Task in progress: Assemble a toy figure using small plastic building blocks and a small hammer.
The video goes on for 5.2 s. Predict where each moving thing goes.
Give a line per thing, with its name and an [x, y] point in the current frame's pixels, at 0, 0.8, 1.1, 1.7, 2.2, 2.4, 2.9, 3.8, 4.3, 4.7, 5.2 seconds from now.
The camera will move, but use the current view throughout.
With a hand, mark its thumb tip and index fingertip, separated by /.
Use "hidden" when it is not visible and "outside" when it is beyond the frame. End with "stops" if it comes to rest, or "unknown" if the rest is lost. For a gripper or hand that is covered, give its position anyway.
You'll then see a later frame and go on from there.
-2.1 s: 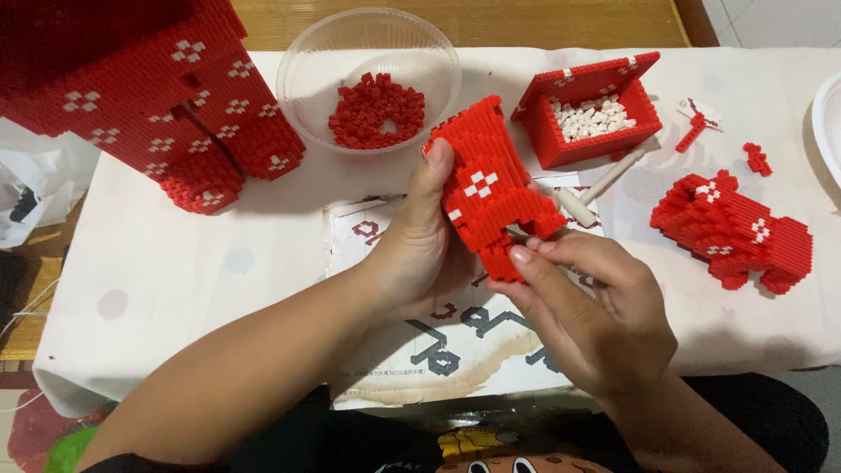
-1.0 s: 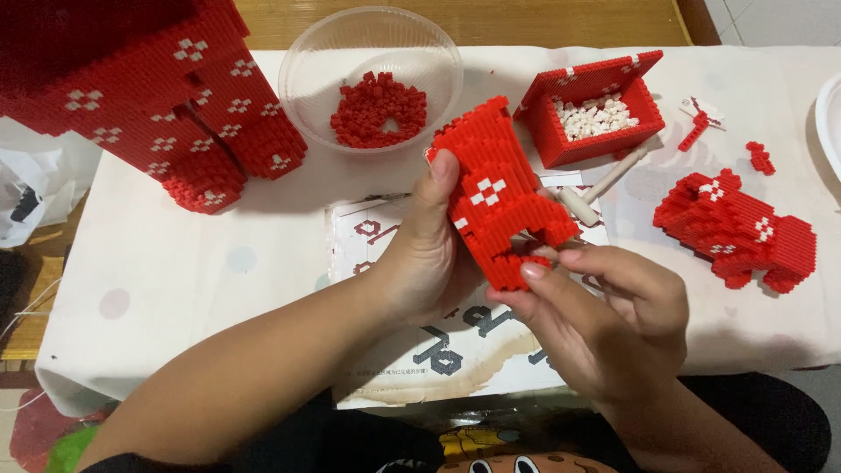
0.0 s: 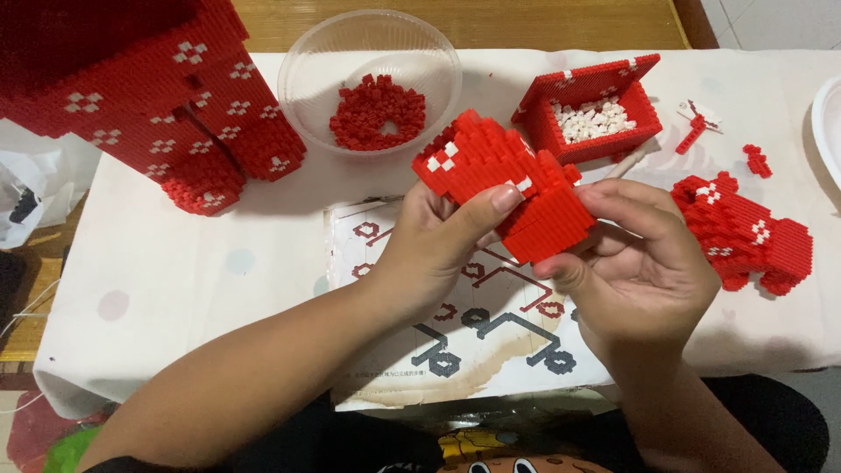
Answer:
red block figure arm with white flowers: [489, 168] [489, 173] [448, 170] [429, 170] [444, 194] [463, 199] [479, 214] [491, 231] [512, 226] [509, 220] [521, 224]
red block figure arm with white flowers: [741, 230] [741, 230] [741, 230] [741, 230] [741, 230] [741, 230] [741, 230] [741, 230] [741, 230] [733, 224] [724, 249]
curved plain red block section: [545, 226] [523, 261] [439, 256] [414, 268] hidden hidden hidden hidden hidden hidden hidden
left hand: [509, 191]/[514, 172] [457, 171]/[523, 143] [385, 133]/[499, 153] [409, 126]/[501, 107] [408, 167]/[491, 164] [418, 162]/[494, 173] [419, 140]/[509, 180] [455, 156]/[542, 205] [509, 228]/[510, 145] [518, 250]/[533, 166] [527, 281]/[534, 174]
right hand: [539, 261]/[591, 204] [517, 332]/[573, 286] [565, 269]/[581, 247] [564, 276]/[572, 254] [543, 295]/[546, 264] [545, 295]/[546, 266] [509, 309]/[540, 254] [490, 322]/[509, 274] [714, 198]/[720, 169] [687, 264]/[707, 192] [703, 293]/[671, 216]

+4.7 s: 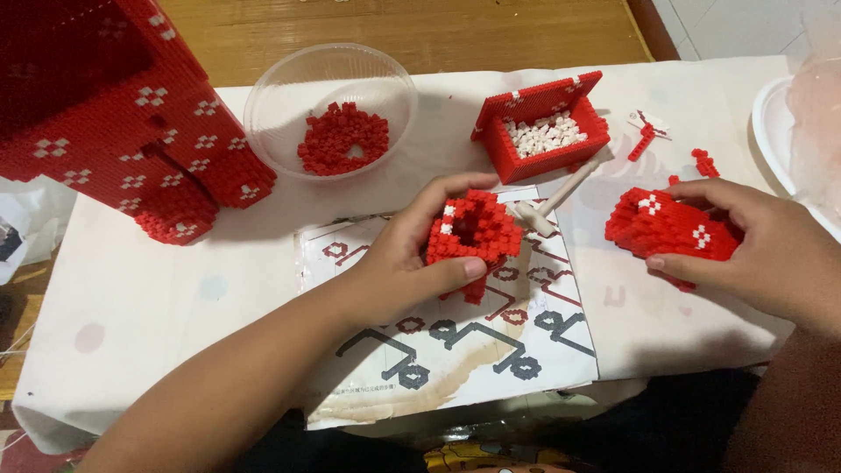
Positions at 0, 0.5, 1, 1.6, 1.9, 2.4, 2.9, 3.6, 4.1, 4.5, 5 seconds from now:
red block figure arm with white flowers: [473, 236] [481, 241] [446, 214] [464, 253] [455, 248] [459, 238] [463, 246] [474, 245] [490, 244] [476, 250] [474, 250]
red block figure arm with white flowers: [673, 231] [666, 254] stops
small red block cluster: [674, 180] [674, 180] [674, 180] [670, 178] [668, 178] [588, 260] [475, 271] hidden hidden hidden hidden
left hand: [481, 265]/[493, 185] [491, 295]/[489, 193] [465, 259]/[451, 168] [487, 307]/[481, 224] [484, 303]/[464, 219] [487, 293]/[473, 203] [468, 347]/[477, 217] [454, 307]/[499, 211] [494, 293]/[502, 207] [496, 301]/[501, 204] [495, 307]/[501, 206]
right hand: [656, 268]/[670, 198] [672, 296]/[637, 223] [708, 274]/[682, 192] [662, 191]/[669, 171] [668, 193]/[665, 187] [579, 284]/[595, 247] [472, 305]/[463, 291] [461, 274]/[460, 271] [481, 277]/[486, 274] [474, 284]/[475, 292] [474, 292]/[474, 291]

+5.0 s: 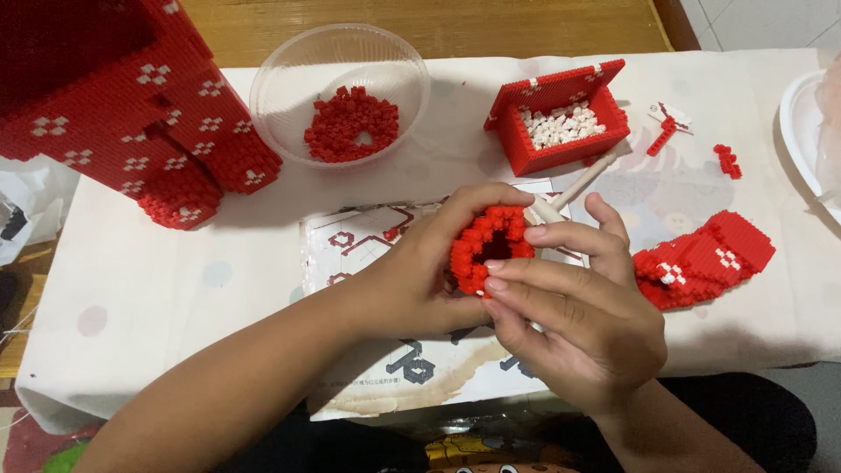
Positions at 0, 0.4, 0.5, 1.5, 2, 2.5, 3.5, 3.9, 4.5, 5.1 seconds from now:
red block figure arm with white flowers: [491, 247] [492, 247] [492, 247] [492, 245] [491, 245] [492, 245] [480, 224] [476, 218] [467, 223] [442, 186]
left hand: [513, 308]/[522, 201] [510, 306]/[512, 208] [510, 306]/[512, 207] [510, 301]/[509, 203] [509, 300]/[506, 204] [509, 302]/[509, 205] [511, 282]/[502, 188] [507, 270]/[497, 178] [506, 262]/[477, 171] [485, 215]/[450, 145]
right hand: [490, 290]/[490, 290] [487, 292]/[488, 291] [490, 289]/[490, 293] [491, 286]/[490, 294] [495, 280]/[488, 287] [493, 287]/[494, 289] [483, 279]/[483, 256] [483, 260]/[491, 233] [483, 238]/[488, 207] [541, 250]/[550, 206]

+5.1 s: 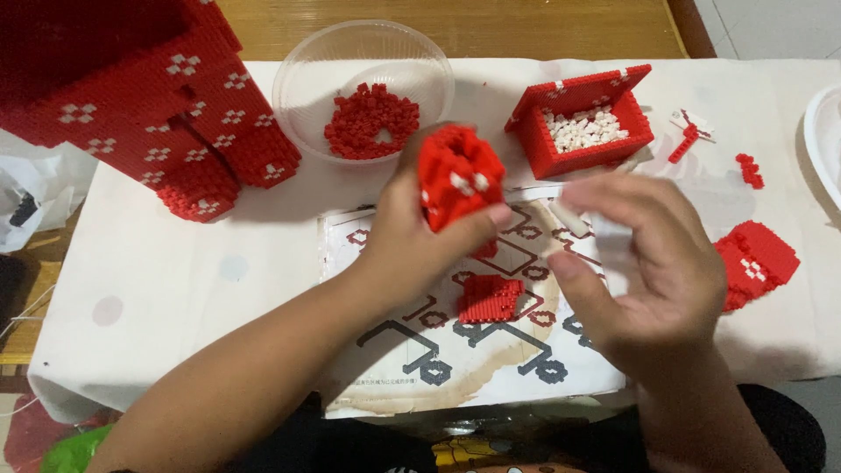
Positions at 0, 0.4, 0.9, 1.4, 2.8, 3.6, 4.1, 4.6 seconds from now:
red block figure arm with white flowers: [460, 181] [410, 145] [407, 111] [425, 125] [455, 139] [480, 193] [480, 186] [491, 191]
curved plain red block section: [489, 298] [480, 267] [483, 209] [526, 216] [555, 168] [556, 204] [555, 206] [565, 209]
left hand: [504, 211]/[469, 141] [359, 110]/[421, 89] [376, 108]/[435, 79] [391, 107]/[416, 88] [466, 186]/[412, 71] [479, 217]/[498, 148] [483, 211]/[495, 130] [502, 221]/[508, 137]
right hand: [560, 247]/[570, 203] [472, 304]/[477, 247] [469, 228]/[474, 163] [528, 214]/[503, 183] [593, 135]/[501, 132] [621, 182]/[517, 167] [634, 172]/[506, 155] [637, 173]/[515, 153]

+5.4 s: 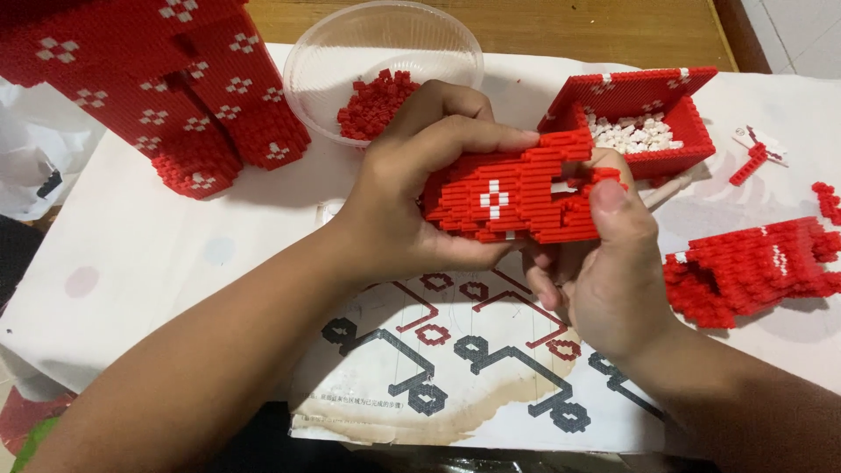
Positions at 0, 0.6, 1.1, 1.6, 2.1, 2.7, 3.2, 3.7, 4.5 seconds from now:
red block figure arm with white flowers: [506, 192] [503, 191] [490, 151] [498, 175] [514, 143] [526, 216] [512, 217] [508, 221] [519, 224]
small white hammer: [661, 194] [661, 194] [661, 194] [661, 194] [661, 194] [661, 194] [647, 200] [630, 187] [647, 176]
curved plain red block section: [581, 213] [580, 214] [544, 159] [557, 188] [552, 219] hidden hidden hidden hidden
left hand: [520, 236]/[524, 131] [517, 235]/[524, 132] [496, 160]/[483, 122] [508, 186]/[496, 153] [463, 115]/[496, 86] [543, 294]/[566, 168] [514, 297]/[566, 221] [509, 312]/[573, 223] [530, 276]/[567, 187]
right hand: [597, 181]/[558, 181] [619, 186]/[561, 180] [619, 133]/[581, 161] [526, 232]/[566, 119] [490, 276]/[588, 163] [670, 150]/[661, 128] [716, 194]/[665, 199] [705, 175]/[710, 178] [769, 217]/[712, 253]

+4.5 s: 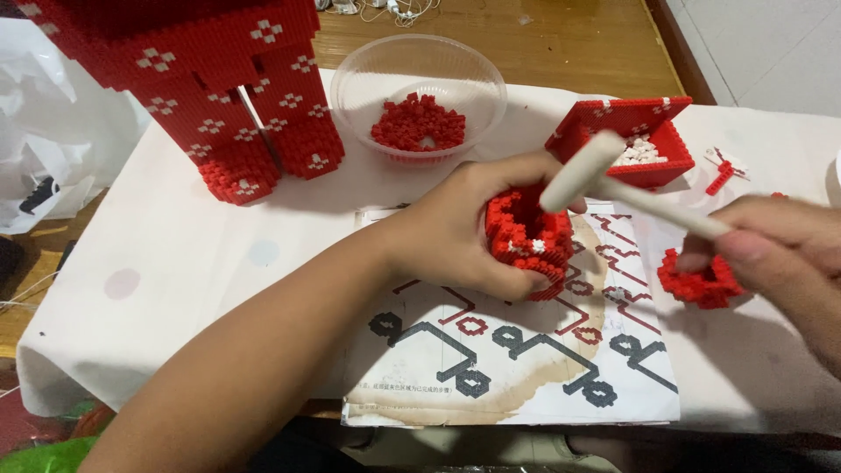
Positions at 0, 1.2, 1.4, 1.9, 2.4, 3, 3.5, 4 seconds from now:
small white hammer: [633, 198] [591, 226] [590, 226] [590, 224] [628, 203] [590, 222] [664, 183] [769, 73]
left hand: [541, 284]/[569, 207] [537, 284]/[566, 217] [529, 279]/[566, 219] [539, 287]/[562, 218] [537, 284]/[574, 211] [539, 288]/[568, 220] [535, 288]/[569, 217] [540, 289]/[564, 224]
right hand: [728, 233]/[683, 264] [685, 267]/[651, 271] [687, 268]/[657, 266] [695, 264]/[658, 260] [752, 250]/[704, 245] [704, 263]/[670, 273] [734, 258]/[710, 245] [740, 225]/[683, 259]

